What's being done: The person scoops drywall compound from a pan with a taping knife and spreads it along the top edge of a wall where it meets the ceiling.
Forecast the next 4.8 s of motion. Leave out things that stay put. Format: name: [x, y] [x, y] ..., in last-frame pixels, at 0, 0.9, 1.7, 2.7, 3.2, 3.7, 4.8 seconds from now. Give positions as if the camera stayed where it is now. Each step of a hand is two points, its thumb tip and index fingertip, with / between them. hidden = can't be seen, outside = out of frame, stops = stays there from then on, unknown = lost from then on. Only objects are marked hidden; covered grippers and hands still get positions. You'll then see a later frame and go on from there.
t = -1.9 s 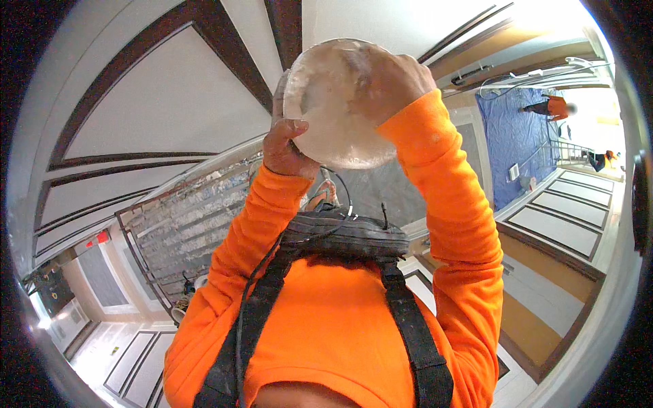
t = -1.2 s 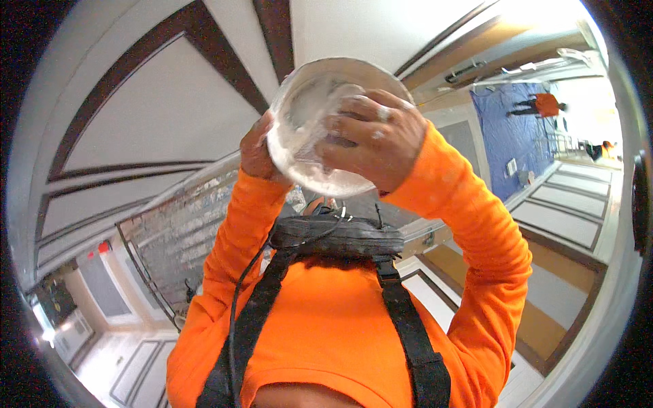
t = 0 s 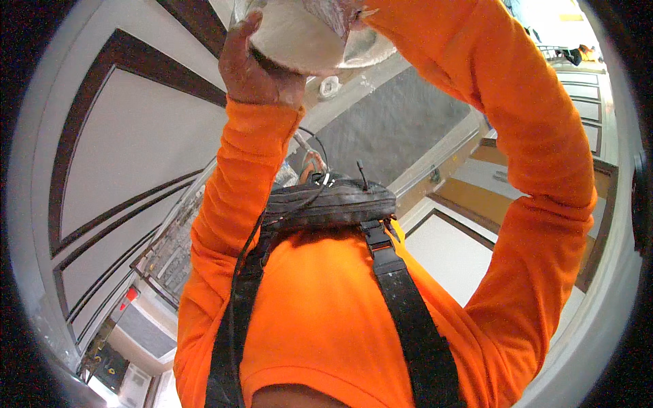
round pan of drywall compound: [311, 33] [290, 76] [278, 72] [275, 92] [289, 95] [283, 97] [288, 52]
flat reddish putty scraper: [329, 15] [301, 115] [282, 33] [246, 87] [277, 137] [274, 129] [292, 19]
left hand: [239, 26]/[256, 6] [212, 79]/[257, 50] [212, 96]/[232, 53] [190, 105]/[235, 67] [208, 102]/[250, 69] [217, 127]/[232, 82] [212, 39]/[243, 11]
right hand: outside [341, 106]/[319, 107] [312, 25]/[300, 15] [301, 80]/[276, 74] [308, 154]/[296, 150] [310, 141]/[285, 142] [310, 43]/[280, 24]

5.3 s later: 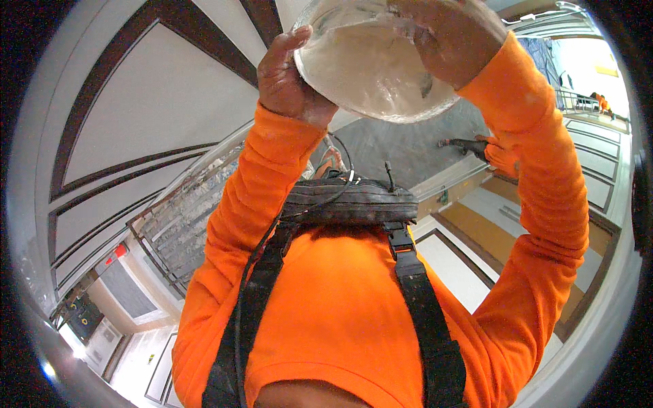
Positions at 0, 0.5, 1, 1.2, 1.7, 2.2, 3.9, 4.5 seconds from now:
round pan of drywall compound: [375, 57] [368, 55] [364, 64] [366, 78] [371, 83] [359, 72] [353, 66] [351, 74]
flat reddish putty scraper: [398, 22] [409, 40] [333, 64] [359, 115] [360, 68] [377, 56] [358, 64] [349, 94]
left hand: [296, 31]/[334, 14] [305, 51]/[326, 26] [312, 65]/[320, 30] [302, 60]/[340, 36] [301, 56]/[343, 44] [320, 65]/[321, 35] [285, 73]/[308, 38] [292, 74]/[305, 36]
right hand: [421, 42]/[391, 18] [433, 51]/[418, 35] [376, 82]/[357, 70] [409, 119]/[386, 108] [409, 72]/[386, 58] [386, 65]/[383, 60] [413, 66]/[394, 53] [392, 81]/[377, 75]

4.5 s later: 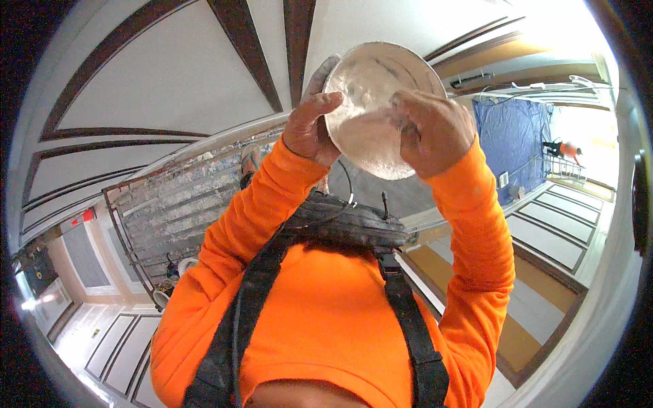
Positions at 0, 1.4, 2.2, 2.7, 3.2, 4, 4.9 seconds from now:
round pan of drywall compound: [382, 108] [336, 72] [367, 100] [374, 136] [376, 129] [362, 146] [379, 103]
flat reddish putty scraper: [375, 124] [386, 51] [392, 106] [395, 155] [395, 91] [342, 135] [395, 78]
left hand: [336, 93]/[349, 61] [289, 91]/[304, 71] [300, 94]/[308, 75] [305, 91]/[353, 92] [313, 97]/[343, 72] [296, 85]/[347, 86] [339, 92]/[342, 58]
right hand: [414, 123]/[404, 115] [383, 85]/[387, 74] [323, 135]/[322, 95] [394, 205]/[391, 196] [428, 120]/[415, 99] [377, 165]/[359, 157] [411, 84]/[402, 66]

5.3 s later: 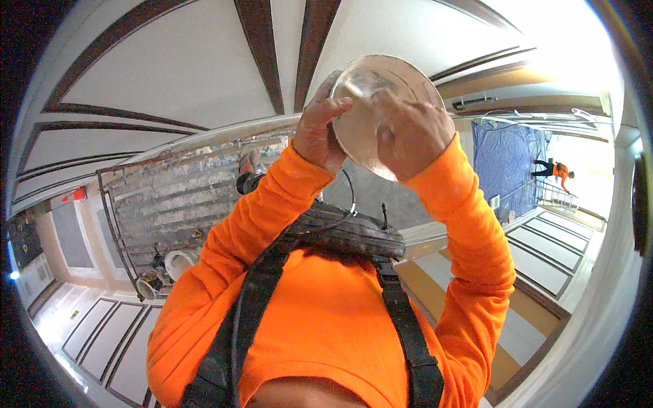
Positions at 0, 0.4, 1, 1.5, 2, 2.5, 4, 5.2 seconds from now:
round pan of drywall compound: [384, 114] [385, 132] [380, 117] [392, 140] [385, 119] [382, 115] [386, 125] [372, 123]
flat reddish putty scraper: [375, 104] [381, 159] [372, 125] [382, 110] [397, 114] [434, 113] [432, 169] [518, 143]
left hand: [343, 97]/[359, 73] [340, 97]/[372, 94] [331, 94]/[361, 84] [350, 108]/[379, 102] [353, 108]/[371, 94] [343, 114]/[360, 95] [306, 102]/[352, 81] [254, 123]/[291, 79]
right hand: [388, 125]/[375, 103] [422, 169]/[403, 162] [419, 150]/[405, 135] [420, 128]/[409, 116] [404, 128]/[399, 113] [437, 102]/[427, 92] [446, 216]/[437, 195] [532, 196]/[531, 174]

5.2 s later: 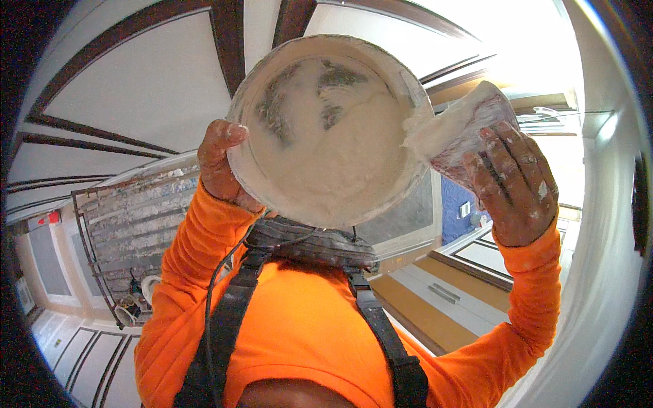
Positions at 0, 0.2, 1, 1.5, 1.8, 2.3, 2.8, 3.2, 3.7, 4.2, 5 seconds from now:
round pan of drywall compound: [330, 131] [329, 130] [354, 127] [342, 124] [337, 113] [357, 108] [347, 109] [319, 106] [331, 112] [314, 97] [334, 103]
flat reddish putty scraper: [464, 135] [482, 130] [432, 126] [454, 167] [492, 149] [477, 135] [457, 180] [468, 139] [398, 143] [464, 140] [395, 132]
left hand: [229, 134]/[260, 96] [235, 129]/[262, 98] [280, 113]/[321, 88] [247, 119]/[294, 85] [252, 102]/[288, 91] [277, 123]/[310, 82] [228, 129]/[255, 80] [205, 135]/[242, 82] [243, 128]/[285, 84] [216, 126]/[256, 75] [268, 123]/[301, 80]
right hand: [485, 180]/[479, 159] [498, 177]/[495, 153] [455, 98]/[451, 94] [466, 145]/[464, 141] [513, 144]/[515, 139] [472, 174]/[464, 153] [435, 168]/[436, 148] [484, 164]/[480, 128] [407, 189]/[408, 164] [465, 163]/[465, 146] [403, 178]/[409, 150]

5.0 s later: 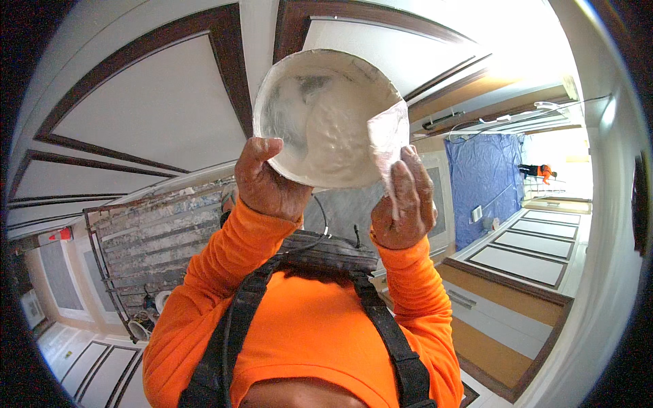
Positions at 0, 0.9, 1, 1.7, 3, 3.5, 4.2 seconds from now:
round pan of drywall compound: [330, 118] [328, 111] [328, 112] [332, 124] [332, 123] [348, 127] [340, 118]
flat reddish putty scraper: [389, 141] [411, 156] [397, 156] [387, 171] [430, 146] [442, 156] [450, 183]
left hand: [270, 141]/[299, 99] [266, 133]/[292, 93] [264, 131]/[293, 93] [275, 145]/[300, 104] [274, 141]/[298, 105] [285, 131]/[312, 100] [270, 125]/[300, 94]
right hand: [400, 185]/[403, 157] [424, 190]/[430, 165] [407, 195]/[407, 172] [395, 204]/[396, 189] [426, 172]/[428, 155] [472, 157]/[457, 133] [473, 179]/[461, 172]

